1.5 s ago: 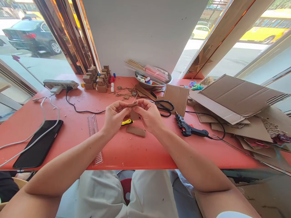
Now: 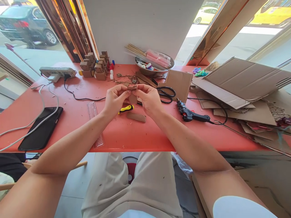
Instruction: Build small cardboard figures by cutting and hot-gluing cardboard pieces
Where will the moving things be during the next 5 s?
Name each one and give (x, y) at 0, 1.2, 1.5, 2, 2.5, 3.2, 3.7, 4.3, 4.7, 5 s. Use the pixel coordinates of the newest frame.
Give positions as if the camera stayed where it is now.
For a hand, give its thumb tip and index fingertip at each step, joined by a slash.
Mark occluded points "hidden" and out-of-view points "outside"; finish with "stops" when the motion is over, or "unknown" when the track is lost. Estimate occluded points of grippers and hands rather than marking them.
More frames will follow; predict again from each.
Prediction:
small brown cardboard strip: (132, 89) (132, 94) (132, 96) (132, 93) (132, 90) (133, 89) (128, 88) (132, 84) stops
left hand: (131, 91)/(128, 91) (135, 96)/(134, 102) (133, 95)/(134, 99) (136, 96)/(131, 99) (143, 95)/(133, 91) (141, 88)/(127, 94) (128, 82)/(122, 87) (131, 89)/(127, 87) stops
right hand: (127, 91)/(130, 88) (132, 96)/(134, 95) (126, 92)/(133, 92) (126, 83)/(135, 91) (123, 89)/(137, 98) (134, 81)/(141, 95) (125, 86)/(131, 93) (132, 91)/(135, 86) (130, 91)/(135, 88) (131, 91)/(136, 90)

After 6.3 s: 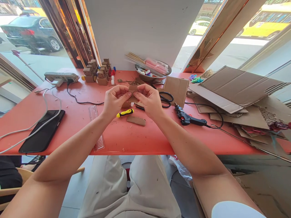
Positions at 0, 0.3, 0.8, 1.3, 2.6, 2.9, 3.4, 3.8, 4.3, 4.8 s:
small brown cardboard strip: (133, 90) (133, 91) (132, 91) (133, 93) (132, 93) (132, 94) (134, 98) (134, 101) (134, 101) (134, 98)
left hand: (133, 93)/(127, 92) (132, 94)/(127, 93) (132, 93)/(126, 92) (133, 95)/(128, 94) (139, 96)/(129, 93) (139, 97)/(129, 94) (139, 97)/(130, 95) (144, 100)/(130, 98) (141, 97)/(132, 97) (139, 93)/(136, 97)

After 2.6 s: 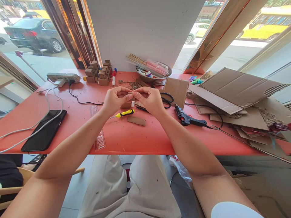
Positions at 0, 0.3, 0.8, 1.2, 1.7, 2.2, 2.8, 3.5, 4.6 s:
small brown cardboard strip: (132, 94) (133, 94) (135, 98) (134, 101) (135, 101) (135, 99) (132, 92) stops
left hand: (140, 97)/(130, 94) (139, 98)/(130, 95) (140, 98)/(130, 95) (144, 100)/(130, 99) (141, 97)/(133, 98) (139, 93)/(136, 98) (132, 88)/(131, 90) (130, 87)/(128, 90) (136, 92)/(132, 92)
right hand: (129, 93)/(130, 96) (127, 95)/(131, 97) (129, 92)/(133, 95) (128, 94)/(134, 98) (128, 92)/(135, 96) (134, 90)/(137, 95) (126, 93)/(129, 86) (133, 92)/(130, 93) (133, 92)/(130, 92)

